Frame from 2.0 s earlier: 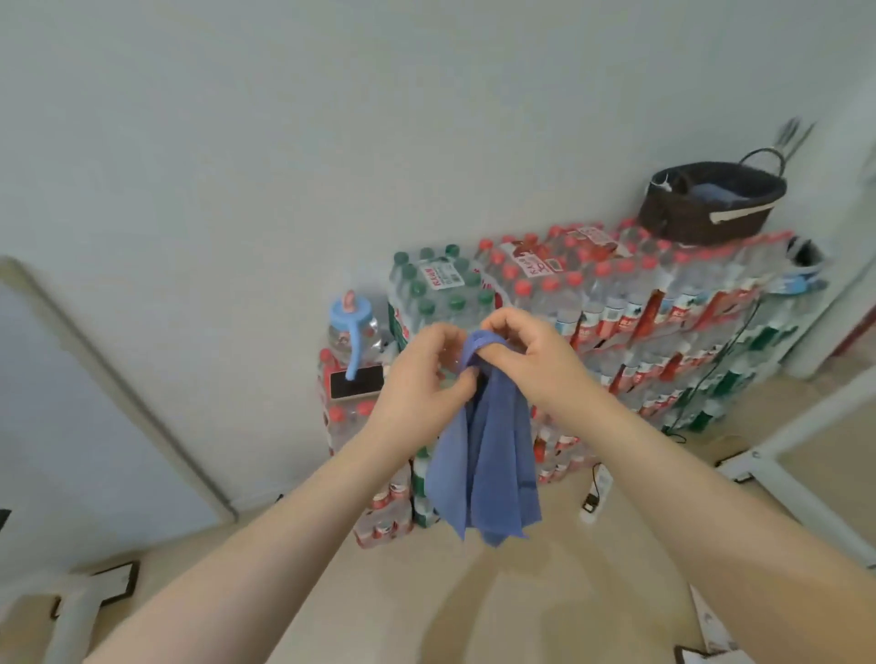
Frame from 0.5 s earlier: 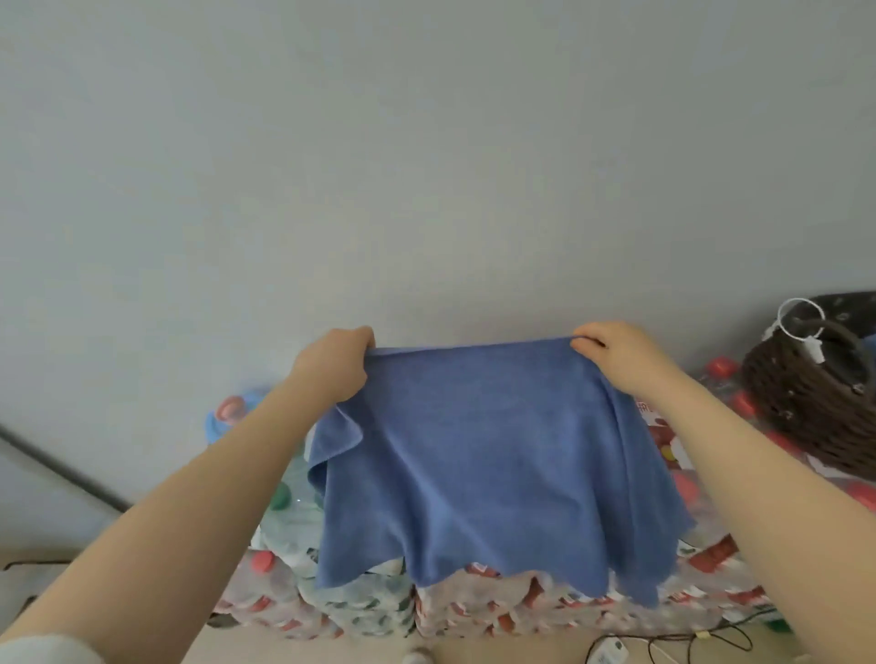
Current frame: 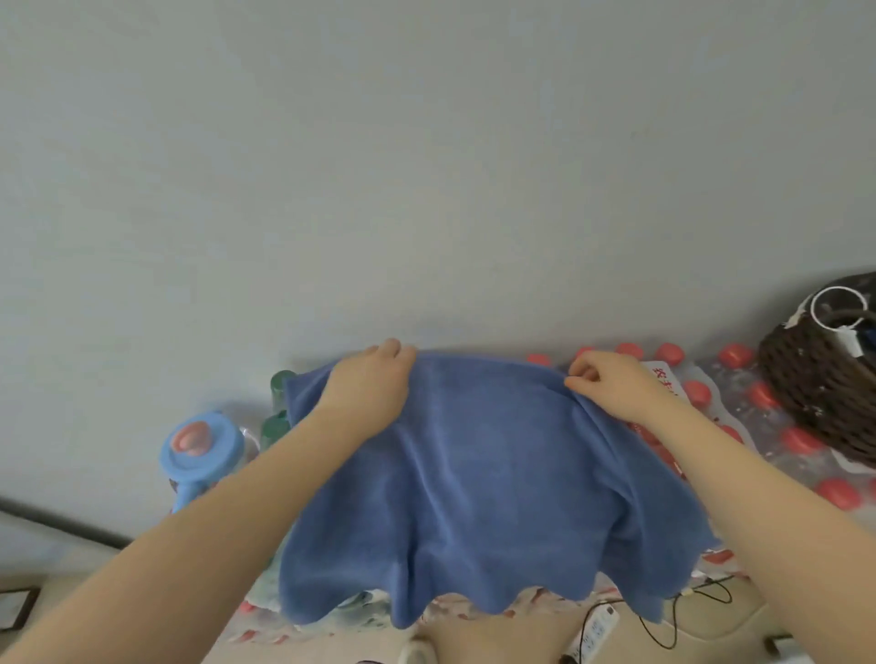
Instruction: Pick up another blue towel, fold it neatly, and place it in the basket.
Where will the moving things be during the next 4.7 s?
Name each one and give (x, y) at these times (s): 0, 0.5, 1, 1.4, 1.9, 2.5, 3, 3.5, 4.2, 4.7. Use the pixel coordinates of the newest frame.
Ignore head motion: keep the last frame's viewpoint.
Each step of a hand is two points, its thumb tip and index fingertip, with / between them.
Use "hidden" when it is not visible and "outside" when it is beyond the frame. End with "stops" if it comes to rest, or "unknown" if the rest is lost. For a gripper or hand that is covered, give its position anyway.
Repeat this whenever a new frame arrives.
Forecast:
blue towel: (486, 479) (460, 469) (523, 480) (538, 476) (473, 487) (450, 494) (519, 509) (516, 520) (452, 470) (420, 441)
left hand: (393, 374)/(398, 357) (579, 425)/(558, 378) (579, 410)/(544, 363) (509, 383)/(494, 363) (297, 375)/(294, 357) (331, 357)/(324, 359) (472, 389)/(490, 394) (470, 397)/(477, 407) (347, 306)/(347, 312) (272, 240)/(270, 246)
right hand: (568, 377)/(566, 376) (620, 463)/(634, 438) (708, 365)/(737, 370) (654, 367)/(652, 362) (498, 375)/(498, 371) (480, 400)/(445, 394) (476, 393)/(463, 394) (466, 403)/(476, 404) (510, 357)/(547, 360) (586, 312)/(597, 329)

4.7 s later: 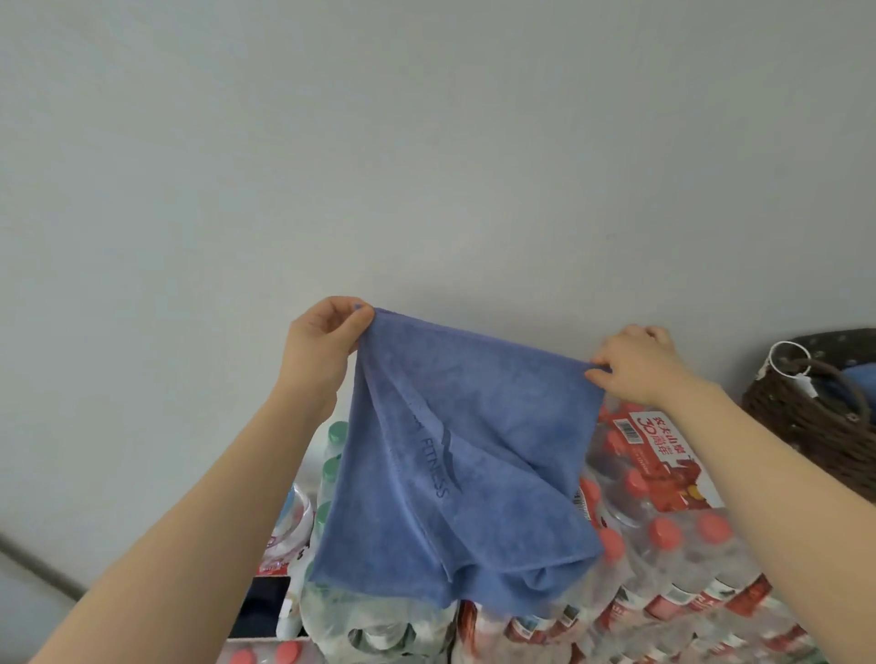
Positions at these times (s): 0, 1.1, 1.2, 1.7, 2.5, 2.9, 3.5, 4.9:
blue towel: (465, 463) (617, 658) (592, 610) (530, 488) (530, 506) (532, 514) (536, 516) (577, 488)
left hand: (367, 309)/(370, 312) (416, 462)/(427, 466) (417, 464)/(424, 469) (396, 367)/(395, 376) (392, 608)/(406, 626) (415, 602)/(430, 608) (417, 606)/(432, 610) (422, 516)/(436, 527)
right hand: (588, 363)/(598, 377) (718, 445)/(699, 424) (691, 446)/(685, 439) (597, 360)/(591, 370) outside/(446, 612) (446, 619)/(437, 580) (436, 630)/(438, 610) (718, 486)/(720, 464)

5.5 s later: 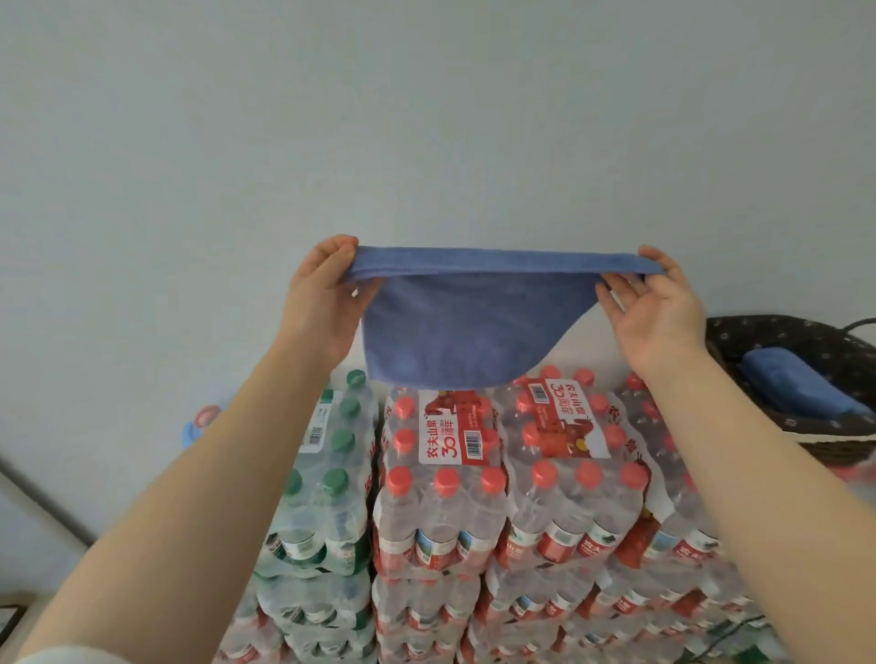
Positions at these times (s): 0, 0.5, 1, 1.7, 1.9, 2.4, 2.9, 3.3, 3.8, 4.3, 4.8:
blue towel: (479, 301) (496, 448) (493, 433) (482, 428) (479, 428) (477, 427) (481, 428) (478, 427) (476, 420) (469, 416) (491, 412)
left hand: (354, 248)/(355, 242) (366, 508)/(378, 464) (377, 397)/(391, 405) (383, 381)/(388, 394) (383, 383)/(384, 394) (476, 404)/(474, 383) (451, 385)/(433, 381) (439, 380)/(411, 382) (410, 390)/(408, 381) (447, 410)/(432, 374) (457, 413)/(413, 374)
right hand: (637, 269)/(639, 251) (647, 493)/(633, 476) (609, 392)/(594, 390) (570, 376)/(565, 386) (572, 379)/(573, 380) (484, 406)/(488, 388) (540, 380)/(555, 397) (559, 384)/(559, 400) (559, 376)/(562, 372) (494, 394)/(500, 370) (536, 391)/(539, 387)

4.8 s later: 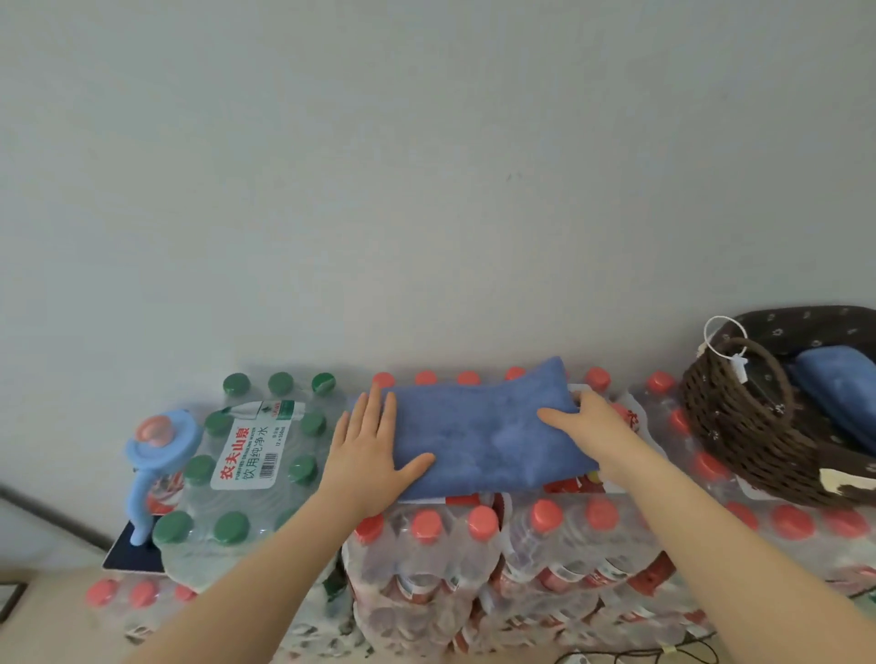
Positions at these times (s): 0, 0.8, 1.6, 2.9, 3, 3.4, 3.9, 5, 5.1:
blue towel: (482, 438) (438, 448) (411, 440) (361, 446) (365, 445) (355, 445) (533, 376) (825, 407) (818, 397)
left hand: (436, 455)/(389, 385) (426, 404)/(435, 384) (375, 419)/(377, 366) (386, 392)/(378, 386) (387, 396)/(381, 392) (372, 405)/(383, 397) (507, 360)/(530, 326) (797, 369)/(759, 357) (784, 356)/(771, 345)
right hand: (539, 409)/(543, 402) (457, 385)/(457, 386) (439, 444)/(467, 391) (368, 436)/(357, 431) (369, 428)/(380, 402) (340, 471)/(376, 471) (551, 405)/(563, 368) (847, 407)/(862, 393) (814, 412)/(825, 401)

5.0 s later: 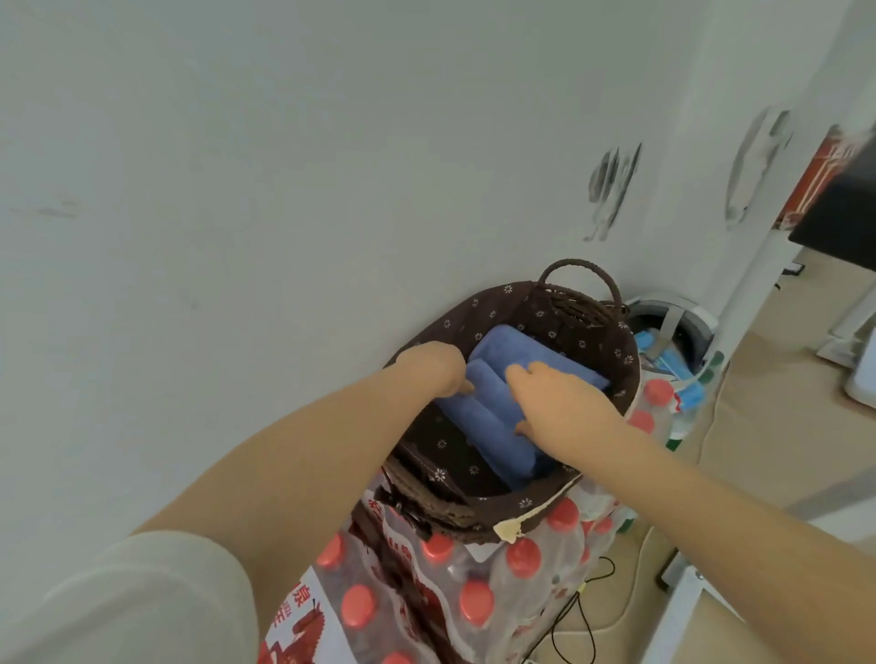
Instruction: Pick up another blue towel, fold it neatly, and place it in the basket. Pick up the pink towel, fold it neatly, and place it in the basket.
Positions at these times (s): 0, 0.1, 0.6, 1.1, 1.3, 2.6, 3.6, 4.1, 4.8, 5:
blue towel: (493, 422) (480, 419) (489, 430) (488, 427) (480, 436) stops
left hand: (468, 381)/(442, 379) (453, 374)/(445, 362) (468, 430)/(463, 412) (447, 391)/(475, 377) (380, 364)/(403, 348) unknown
right hand: (507, 411)/(513, 387) (477, 446)/(488, 417) (509, 449)/(497, 418) (502, 425)/(523, 452) (435, 375)/(450, 404) unknown

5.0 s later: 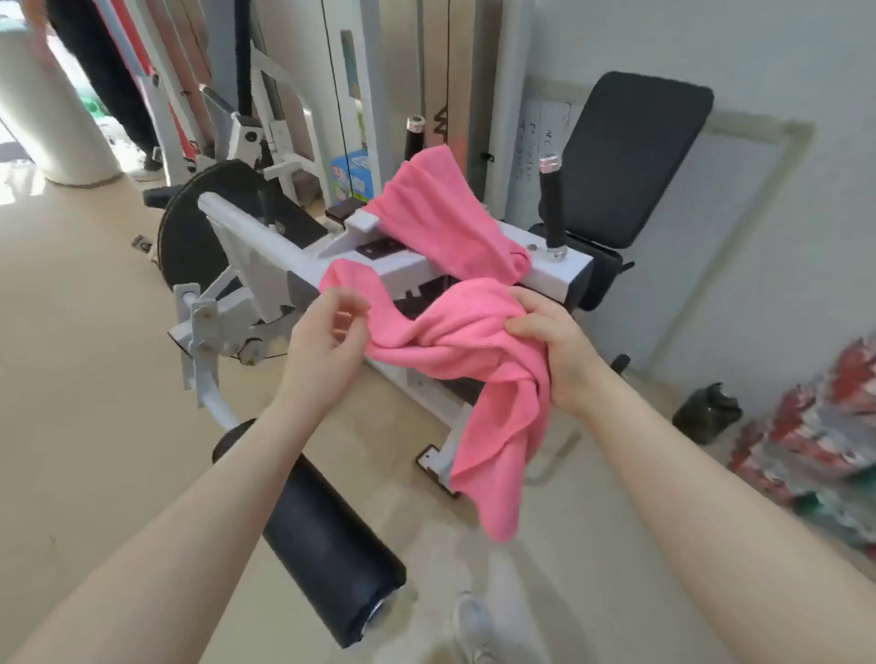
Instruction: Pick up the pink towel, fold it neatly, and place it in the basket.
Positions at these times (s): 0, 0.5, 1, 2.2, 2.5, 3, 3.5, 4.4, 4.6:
pink towel: (472, 363) outside outside outside outside outside outside outside outside
left hand: (357, 319)/(370, 308) (752, 551)/(764, 547) outside outside outside outside outside outside outside
right hand: (505, 332)/(480, 304) (742, 560)/(752, 567) outside outside outside outside outside outside outside

